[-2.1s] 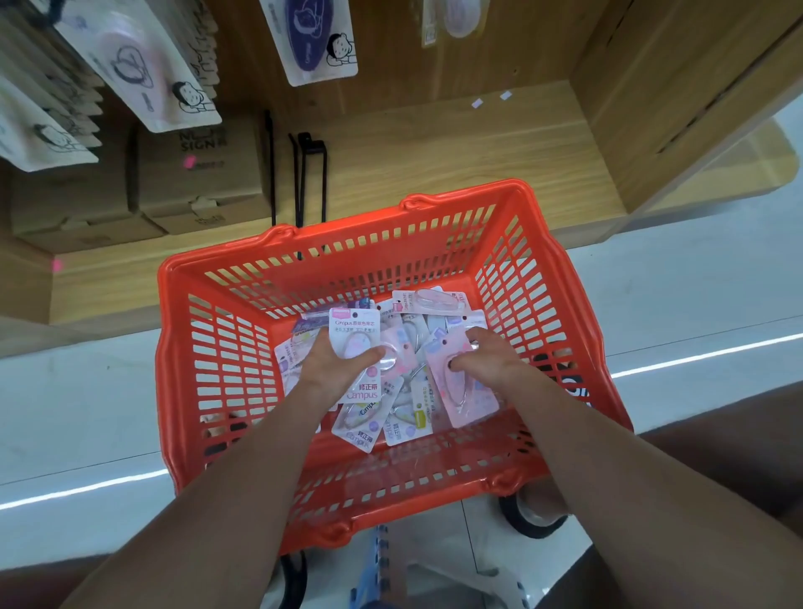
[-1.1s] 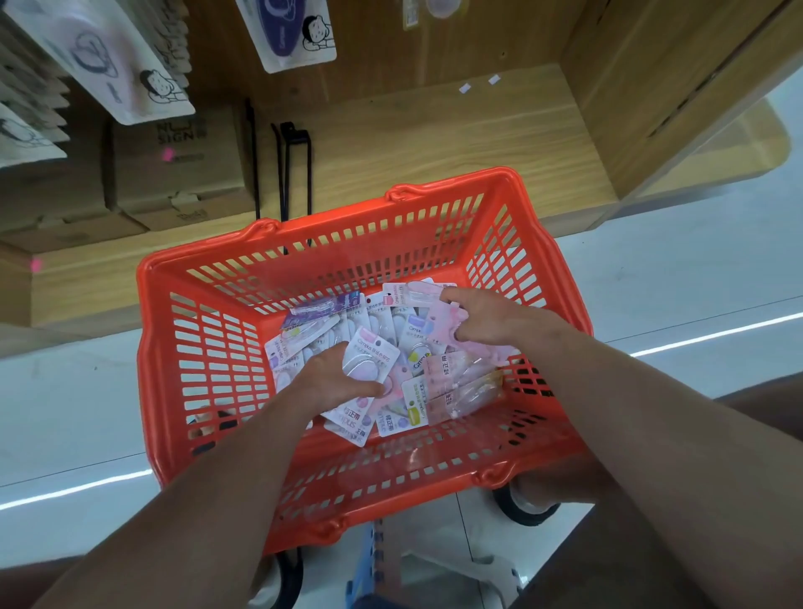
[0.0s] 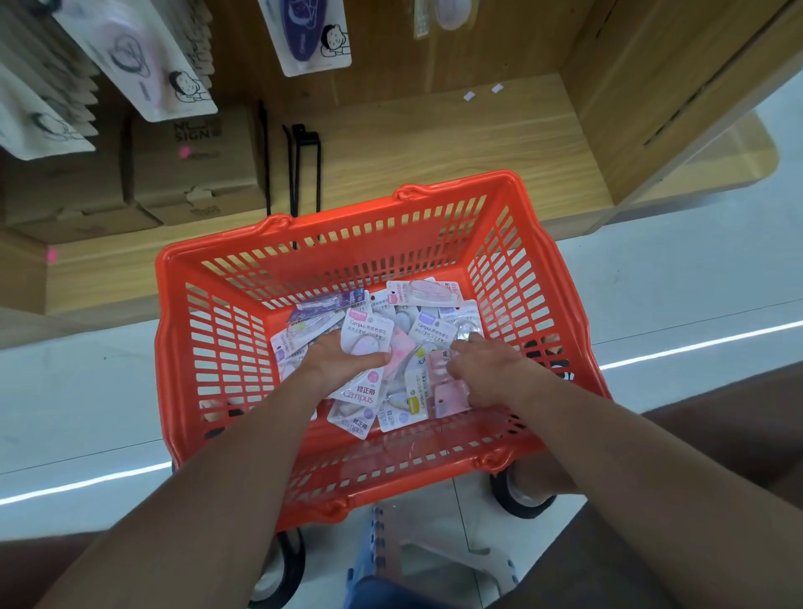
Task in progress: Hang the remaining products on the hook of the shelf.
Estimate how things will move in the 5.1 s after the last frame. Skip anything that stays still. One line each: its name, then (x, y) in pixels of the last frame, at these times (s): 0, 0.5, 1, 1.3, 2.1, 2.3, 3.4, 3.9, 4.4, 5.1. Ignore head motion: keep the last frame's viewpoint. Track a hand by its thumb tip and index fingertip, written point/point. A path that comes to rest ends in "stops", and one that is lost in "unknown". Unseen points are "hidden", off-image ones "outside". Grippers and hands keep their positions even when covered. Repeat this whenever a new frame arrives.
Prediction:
white Campus correction tape pack with pink label: (361, 358) (356, 358) (354, 355) (348, 344) (337, 244) (327, 192) (331, 94) (338, 84) (328, 77) (318, 83)
pink patterned correction tape pack: (452, 387) (447, 392) (460, 394) (463, 383) (399, 240) (397, 194) (399, 139) (402, 132) (393, 122) (383, 123)
pink patterned correction tape pack: (398, 352) (395, 350) (392, 342) (387, 332) hidden hidden hidden hidden hidden hidden
pink and yellow correction tape pack: hidden hidden hidden (437, 356) (463, 246) (479, 200) (518, 66) (497, 20) (493, 45) outside
left hand: (388, 352)/(371, 335) (383, 340)/(371, 334) (378, 338)/(366, 334) (370, 327)/(359, 325) (353, 180)/(352, 207) (384, 127)/(380, 158) (415, 121)/(359, 61) (416, 111)/(364, 62) (402, 100)/(351, 49) (395, 99)/(348, 61)
right hand: (473, 387)/(451, 371) (462, 405)/(439, 353) (466, 402)/(444, 369) (453, 392)/(451, 364) (414, 227)/(398, 211) (409, 161)/(399, 152) (530, 86)/(521, 47) (501, 47)/(484, 51) (500, 64)/(483, 75) (482, 13)/(477, 22)

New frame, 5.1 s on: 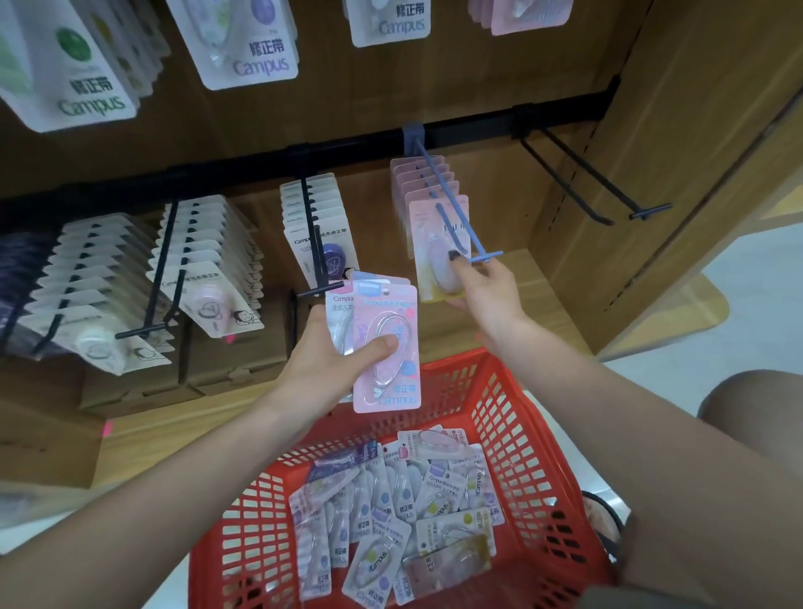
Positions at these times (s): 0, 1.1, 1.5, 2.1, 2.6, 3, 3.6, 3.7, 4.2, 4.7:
white Campus correction tape pack with pink label: (339, 326) (373, 343) (433, 262) (482, 128) (478, 118) (486, 94) (492, 55) (488, 57) (443, 58) (490, 57)
pink patterned correction tape pack: (385, 348) (440, 379) (602, 245) outside outside outside outside outside outside outside
pink patterned correction tape pack: hidden hidden (566, 223) outside outside outside outside outside outside outside
left hand: (393, 336)/(360, 306) (450, 361)/(399, 311) (456, 232)/(427, 212) (515, 87)/(461, 69) (515, 74)/(460, 54) (522, 50)/(476, 26) (527, 8)/outside (522, 8)/outside (470, 1)/(429, 1) outside
right hand: (452, 258)/(450, 263) (443, 353)/(424, 345) (594, 231)/(561, 224) outside outside outside outside outside outside (570, 20)/(531, 47)

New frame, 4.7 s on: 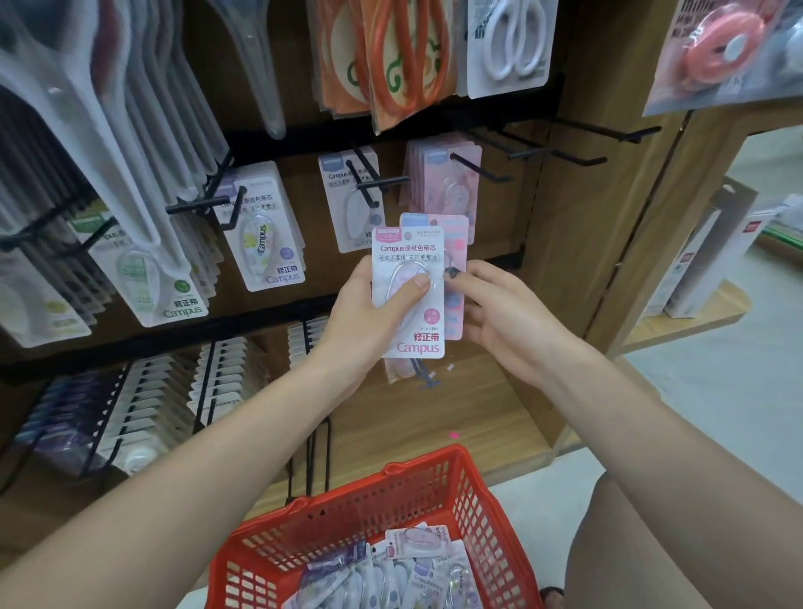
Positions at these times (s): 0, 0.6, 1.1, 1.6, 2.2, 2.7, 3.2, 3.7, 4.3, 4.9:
white Campus correction tape pack with pink label: (408, 293) (403, 287) (396, 292) (362, 290) (106, 363) outside outside outside outside outside
pink patterned correction tape pack: (452, 274) (498, 235) (499, 238) (461, 201) (473, 201) stops
left hand: (420, 273)/(408, 252) (412, 265)/(408, 244) (404, 270)/(397, 246) (371, 267)/(365, 248) (129, 328)/(127, 305) outside outside outside outside outside
right hand: (446, 277)/(433, 280) (519, 236)/(500, 237) (524, 239)/(513, 238) (471, 199)/(474, 209) (138, 350)/(133, 360) outside outside outside outside outside

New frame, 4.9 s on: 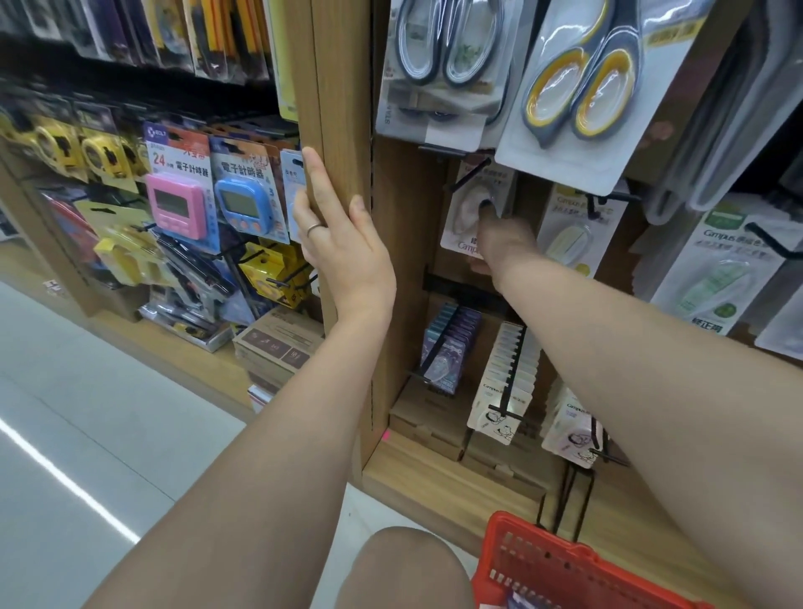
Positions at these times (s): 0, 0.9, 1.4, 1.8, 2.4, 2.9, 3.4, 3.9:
white Campus correction tape pack with pink label: (474, 210) (527, 253) hidden hidden hidden hidden hidden hidden
left hand: (348, 197)/(303, 157) (642, 607)/(644, 598) outside outside outside outside outside outside
right hand: (482, 197)/(479, 228) outside/(765, 608) outside outside outside outside outside outside

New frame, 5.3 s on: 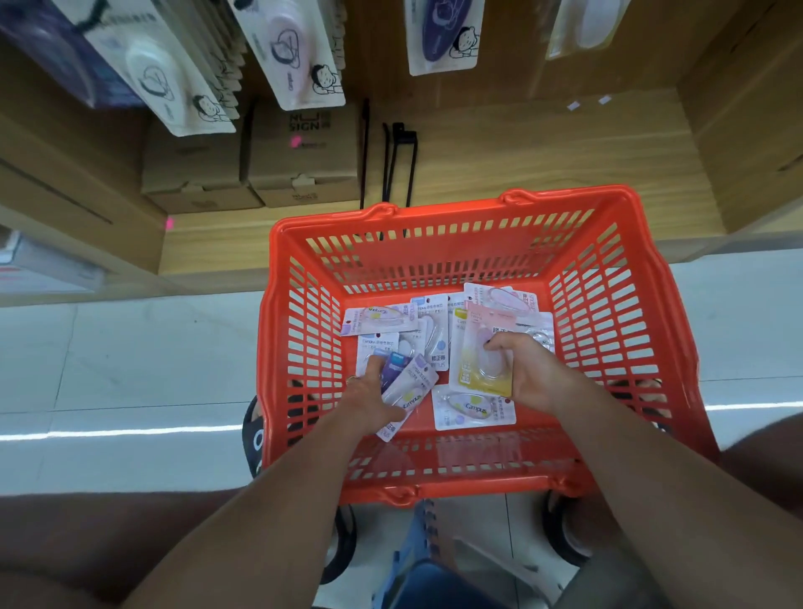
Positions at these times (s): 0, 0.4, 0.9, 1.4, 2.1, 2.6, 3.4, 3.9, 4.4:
pink and yellow correction tape pack: (487, 350) (494, 345) (500, 346) (497, 347) (516, 317) (604, 198) (706, 71) (716, 26) (699, 23)
white Campus correction tape pack with yellow label: (457, 348) (461, 342) (464, 342) (464, 342) (473, 312) (501, 208) (540, 116) (542, 112) (550, 92)
white Campus correction tape pack with purple label: (404, 394) (404, 397) (404, 393) (403, 391) (419, 360) (455, 234) hidden hidden hidden
dark purple correction tape pack: (393, 370) (392, 375) (391, 370) (390, 369) (399, 335) (438, 176) (468, 101) (473, 98) (478, 77)
white correction tape pack with blue label: (375, 352) (359, 358) (358, 354) (371, 351) (383, 406) hidden hidden hidden hidden
left hand: (404, 418)/(385, 365) (402, 419)/(382, 363) (406, 411)/(387, 354) (410, 411)/(389, 359) (429, 369)/(422, 329) (506, 226)/(477, 170) (560, 112)/(508, 70) (550, 115)/(513, 60) (576, 80)/(512, 48)
right hand: (484, 350)/(467, 340) (487, 347)/(469, 334) (494, 347)/(476, 332) (491, 347)/(475, 336) (507, 318)/(484, 303) (577, 219)/(536, 194) (651, 132)/(629, 94) (662, 90)/(657, 45) (653, 96)/(640, 70)

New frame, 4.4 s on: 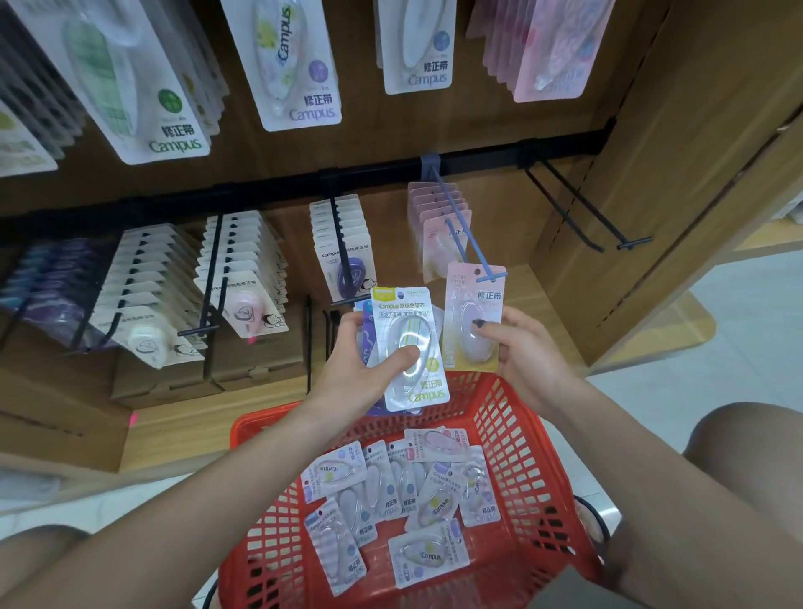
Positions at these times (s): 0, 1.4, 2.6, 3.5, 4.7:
pink and yellow correction tape pack: (473, 318) (447, 256) stops
white Campus correction tape pack with yellow label: (409, 348) (380, 396) (322, 396) outside outside
white Campus correction tape pack with purple label: hidden (341, 398) (189, 449) outside outside
dark purple correction tape pack: (368, 339) (327, 368) (110, 424) outside outside
left hand: (418, 349)/(386, 319) (388, 398)/(356, 359) (181, 435)/(150, 394) outside outside
right hand: (475, 331)/(467, 313) (373, 382)/(379, 370) (318, 392)/(287, 367) outside outside

